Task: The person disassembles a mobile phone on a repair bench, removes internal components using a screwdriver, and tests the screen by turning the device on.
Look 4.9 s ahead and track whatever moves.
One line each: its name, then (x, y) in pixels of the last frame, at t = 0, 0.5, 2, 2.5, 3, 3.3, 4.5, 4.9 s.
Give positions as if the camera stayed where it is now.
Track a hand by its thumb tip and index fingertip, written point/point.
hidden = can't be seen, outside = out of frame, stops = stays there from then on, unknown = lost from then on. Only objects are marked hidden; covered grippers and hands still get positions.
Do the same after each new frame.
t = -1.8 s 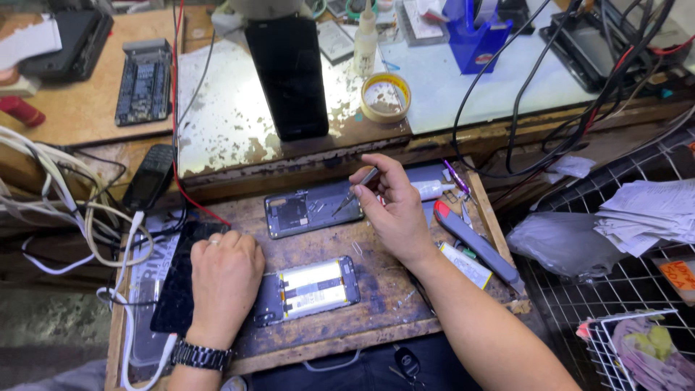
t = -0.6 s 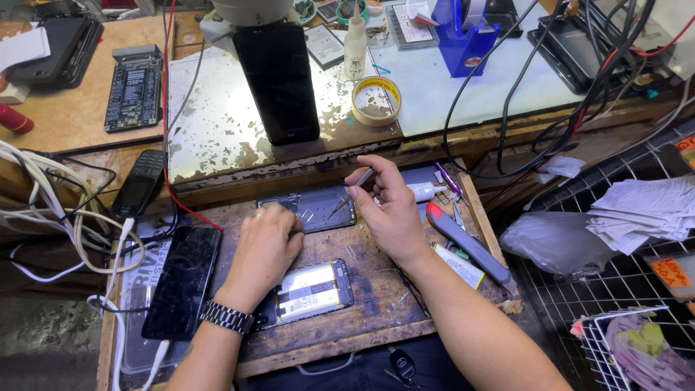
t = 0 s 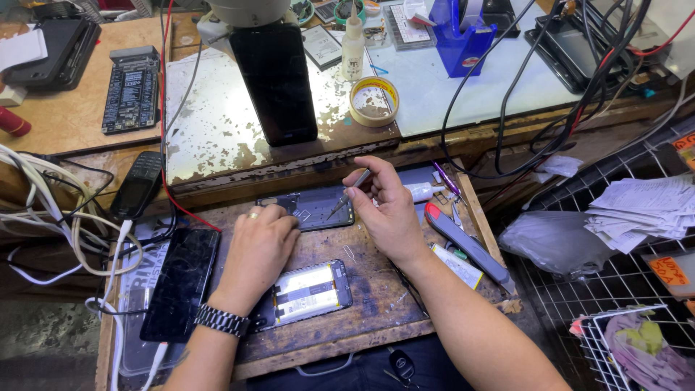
smartphone with exposed battery: (300, 294) (300, 294) (300, 294) (300, 294) (300, 294) (290, 295) (304, 230) (305, 237)
silver precision screwdriver: (350, 192) (348, 196) (346, 197) (346, 198) (350, 201) hidden hidden (330, 224)
left hand: (296, 231)/(294, 226) (277, 236)/(294, 221) (289, 228)/(284, 224) (283, 225)/(278, 225) (268, 269)/(258, 250) (270, 330)/(258, 284) (332, 278)/(289, 221) (329, 282)/(289, 226)
right hand: (349, 192)/(355, 161) (349, 193)/(354, 163) (347, 195)/(353, 163) (346, 196)/(352, 165) (344, 208)/(333, 182) (310, 316)/(286, 270) (316, 240)/(304, 221) (325, 237)/(311, 223)

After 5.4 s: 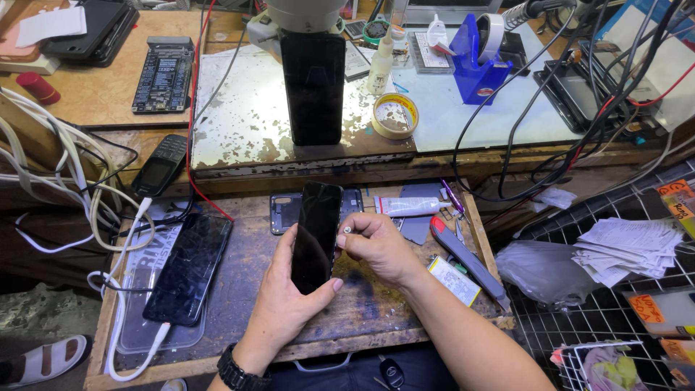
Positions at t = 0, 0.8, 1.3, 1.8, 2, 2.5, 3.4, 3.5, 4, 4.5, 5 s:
smartphone with exposed battery: (315, 239) (316, 234) (316, 236) (312, 221) (324, 227) (321, 224) (319, 228) (319, 226) (318, 228) (316, 228) (311, 224)
silver precision screwdriver: (347, 230) (349, 228) (351, 222) (353, 217) (354, 216) (357, 212) (360, 223) (361, 220) (362, 222) (359, 230) (356, 238)
left hand: (338, 284)/(299, 223) (341, 284)/(292, 220) (331, 287)/(297, 220) (313, 277)/(286, 217) (314, 277)/(296, 219) (313, 275)/(296, 221) (314, 275)/(294, 222) (313, 275)/(293, 221) (314, 274)/(293, 220) (309, 274)/(290, 222) (303, 269)/(283, 219)
right hand: (340, 239)/(342, 243) (341, 237)/(345, 240) (343, 228)/(345, 233) (325, 254)/(328, 208) (332, 224)/(332, 208) (343, 218)/(337, 212) (336, 223)/(330, 215) (339, 219)/(333, 216) (339, 220)/(332, 218) (334, 226)/(327, 217) (329, 239)/(323, 209)

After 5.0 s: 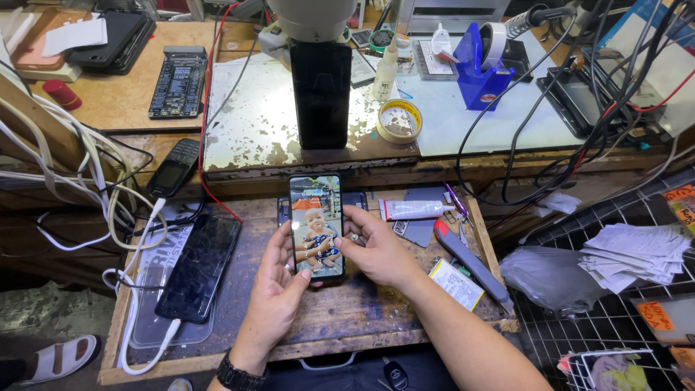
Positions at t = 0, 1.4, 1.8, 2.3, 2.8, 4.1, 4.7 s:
smartphone with exposed battery: (317, 227) (324, 245) (320, 248) (323, 268) (322, 250) (313, 274) (311, 279)
silver precision screwdriver: (362, 240) (358, 240) (363, 239) (372, 226) (371, 231) stops
left hand: (310, 270)/(291, 221) (334, 292)/(319, 237) (338, 292)/(304, 239) (291, 271)/(326, 258) (319, 270)/(318, 234) (290, 270)/(328, 262) (286, 273)/(332, 273)
right hand: (335, 241)/(329, 212) (337, 249)/(336, 189) (342, 248)/(336, 195) (345, 237)/(334, 210) (349, 231)/(340, 194) (357, 233)/(342, 221) (356, 231)/(341, 220)

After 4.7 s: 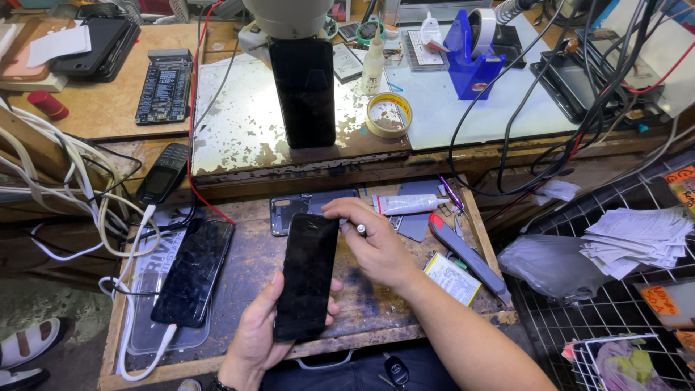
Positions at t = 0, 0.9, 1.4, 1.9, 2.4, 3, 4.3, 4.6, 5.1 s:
smartphone with exposed battery: (306, 276) (313, 289) (320, 287) (317, 295) stops
silver precision screwdriver: (357, 227) (376, 206) (374, 208) (359, 212) (323, 225) (289, 256) (251, 276) (244, 283) hidden
left hand: (276, 272)/(324, 269) (307, 321)/(304, 274) (321, 274)/(316, 254) (330, 240)/(326, 244) (261, 274)/(269, 276) (255, 283)/(268, 286) (240, 313)/(251, 287) (240, 319)/(246, 292) (272, 337)/(260, 313)
right hand: (345, 226)/(329, 217) (355, 204)/(357, 185) (363, 194)/(359, 180) (361, 196)/(360, 178) (328, 216)/(328, 192) (301, 245)/(300, 217) (250, 289)/(235, 261) (250, 293)/(243, 281) (238, 290)/(252, 280)

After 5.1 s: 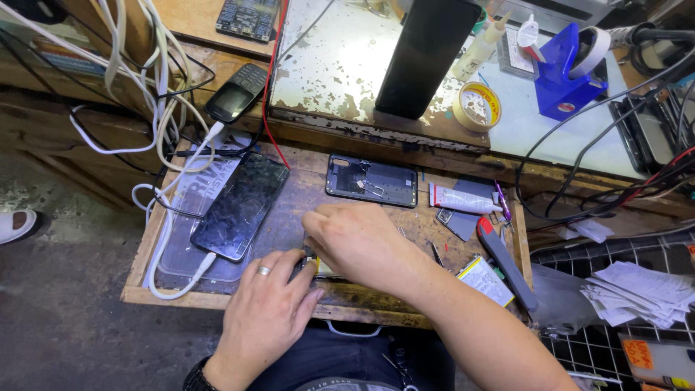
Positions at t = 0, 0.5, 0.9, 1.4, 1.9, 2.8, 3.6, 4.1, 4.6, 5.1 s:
silver precision screwdriver: hidden hidden hidden hidden (450, 173) (458, 178) (367, 206) (378, 201) (444, 172) (444, 169)
left hand: (319, 293)/(311, 266) (317, 290)/(312, 264) (317, 289)/(311, 265) (320, 287)/(315, 265) (332, 250)/(328, 231) (363, 183)/(353, 183) (314, 229)/(311, 219) (321, 227)/(318, 215) (366, 184)/(369, 175) (372, 179)/(377, 169)
right hand: (304, 238)/(321, 232) (316, 242)/(314, 231) (320, 243)/(316, 234) (309, 243)/(305, 230) (438, 176)/(448, 165) (444, 177)/(463, 162) (368, 215)/(390, 178) (383, 207)/(407, 173) (446, 174)/(478, 153) (443, 170)/(474, 148)

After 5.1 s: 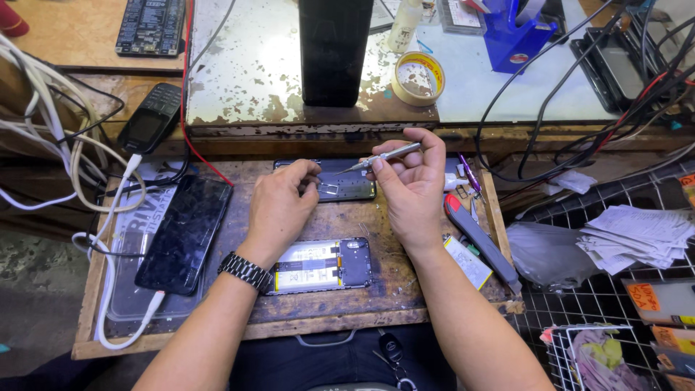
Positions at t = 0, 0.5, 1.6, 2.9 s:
silver precision screwdriver: (379, 159) (374, 162) (292, 236) (273, 243)
left hand: (313, 182)/(317, 171) (318, 182)/(319, 174) (239, 264)/(246, 248) (232, 300)/(236, 277)
right hand: (378, 161)/(406, 130) (374, 165)/(400, 133) (294, 246)/(299, 204) (274, 253)/(266, 219)

